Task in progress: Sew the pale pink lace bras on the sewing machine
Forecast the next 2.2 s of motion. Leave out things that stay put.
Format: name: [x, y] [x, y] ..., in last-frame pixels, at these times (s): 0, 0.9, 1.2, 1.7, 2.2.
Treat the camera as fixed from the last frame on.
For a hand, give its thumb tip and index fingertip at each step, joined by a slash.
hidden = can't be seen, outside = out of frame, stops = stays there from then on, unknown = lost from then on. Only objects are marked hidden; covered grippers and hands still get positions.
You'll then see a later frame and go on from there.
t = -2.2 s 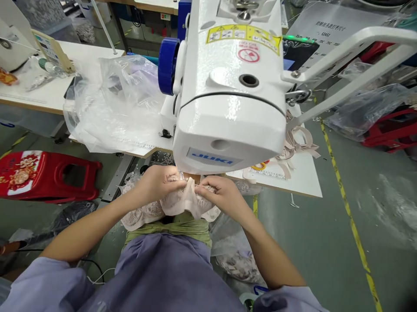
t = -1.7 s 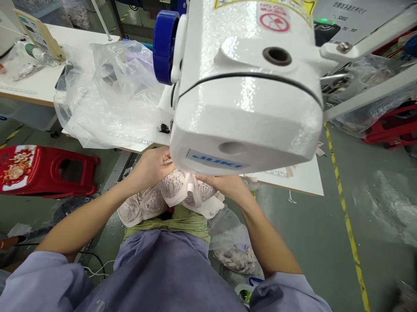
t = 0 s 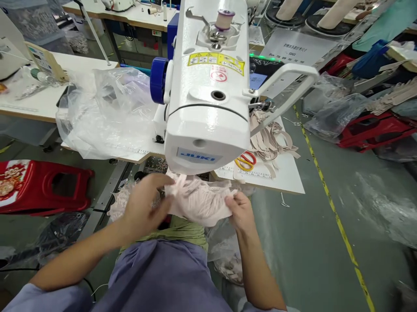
pale pink lace bra: [199, 199] [182, 197] [182, 197] [186, 197] [187, 194]
left hand: [172, 195]/[175, 181] [168, 169]/[167, 171] [168, 169]/[167, 170] [164, 198]/[160, 184] [188, 217]/[185, 202]
right hand: [221, 198]/[217, 197] [186, 178]/[186, 180] [187, 179]/[186, 179] [196, 184]/[203, 193] [201, 193]/[201, 202]

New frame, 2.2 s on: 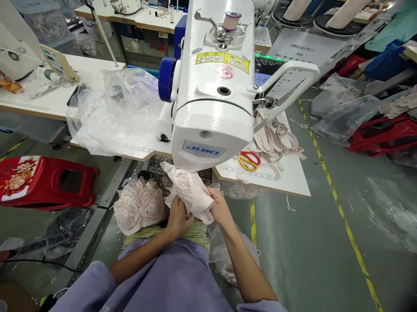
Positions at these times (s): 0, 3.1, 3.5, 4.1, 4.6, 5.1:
pale pink lace bra: [139, 205] [212, 222] [190, 207] [189, 192] [182, 193] [189, 196]
left hand: [191, 215]/[187, 200] [200, 217]/[190, 221] [183, 186]/[177, 190] [177, 171]/[172, 173] [172, 169]/[169, 171] [172, 169]/[170, 171]
right hand: [204, 191]/[204, 200] [209, 242]/[203, 206] [195, 190]/[199, 200] [192, 174]/[206, 183] [186, 210]/[180, 196] [204, 207]/[200, 209]

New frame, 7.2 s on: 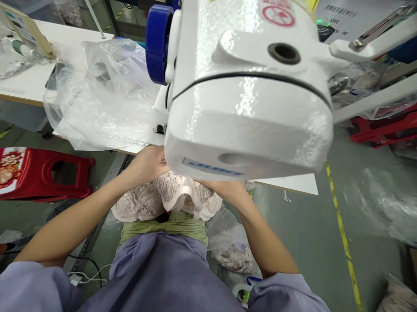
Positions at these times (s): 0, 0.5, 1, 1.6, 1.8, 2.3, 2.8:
pale pink lace bra: [186, 193] [184, 194] [187, 193] [193, 240] [182, 208] [181, 200] [184, 196]
right hand: [192, 176]/[197, 172] [199, 176]/[200, 165] [207, 191]/[201, 183] [187, 217]/[181, 222] [189, 187]/[202, 199] [190, 178]/[198, 187] [195, 177]/[203, 187]

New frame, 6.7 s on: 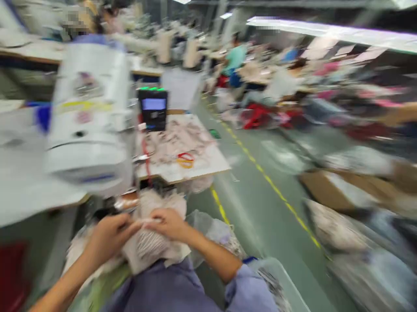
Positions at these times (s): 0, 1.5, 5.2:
pale pink lace bra: [149, 243] [132, 226] [125, 215]
right hand: [141, 227]/[147, 227] [151, 235]/[145, 231] [131, 201]/[131, 194]

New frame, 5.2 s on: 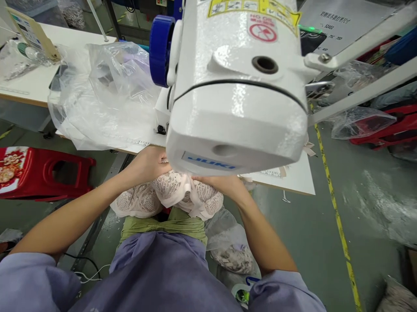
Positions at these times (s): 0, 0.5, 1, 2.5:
left hand: [171, 165]/[159, 163] [170, 163]/[155, 161] [171, 163]/[159, 165] [171, 165]/[170, 165]
right hand: [192, 177]/[191, 168] [197, 175]/[199, 167] [214, 189]/[203, 182] [190, 177]/[188, 173]

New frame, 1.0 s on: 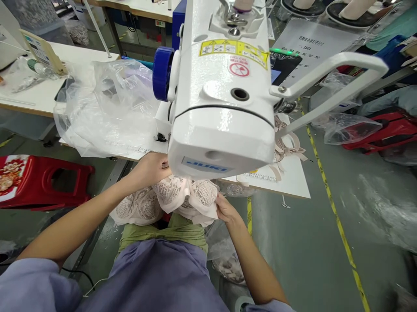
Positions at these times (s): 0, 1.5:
left hand: [171, 169]/[159, 170] [170, 170]/[170, 170]
right hand: [213, 194]/[202, 188] [189, 182]/[187, 178]

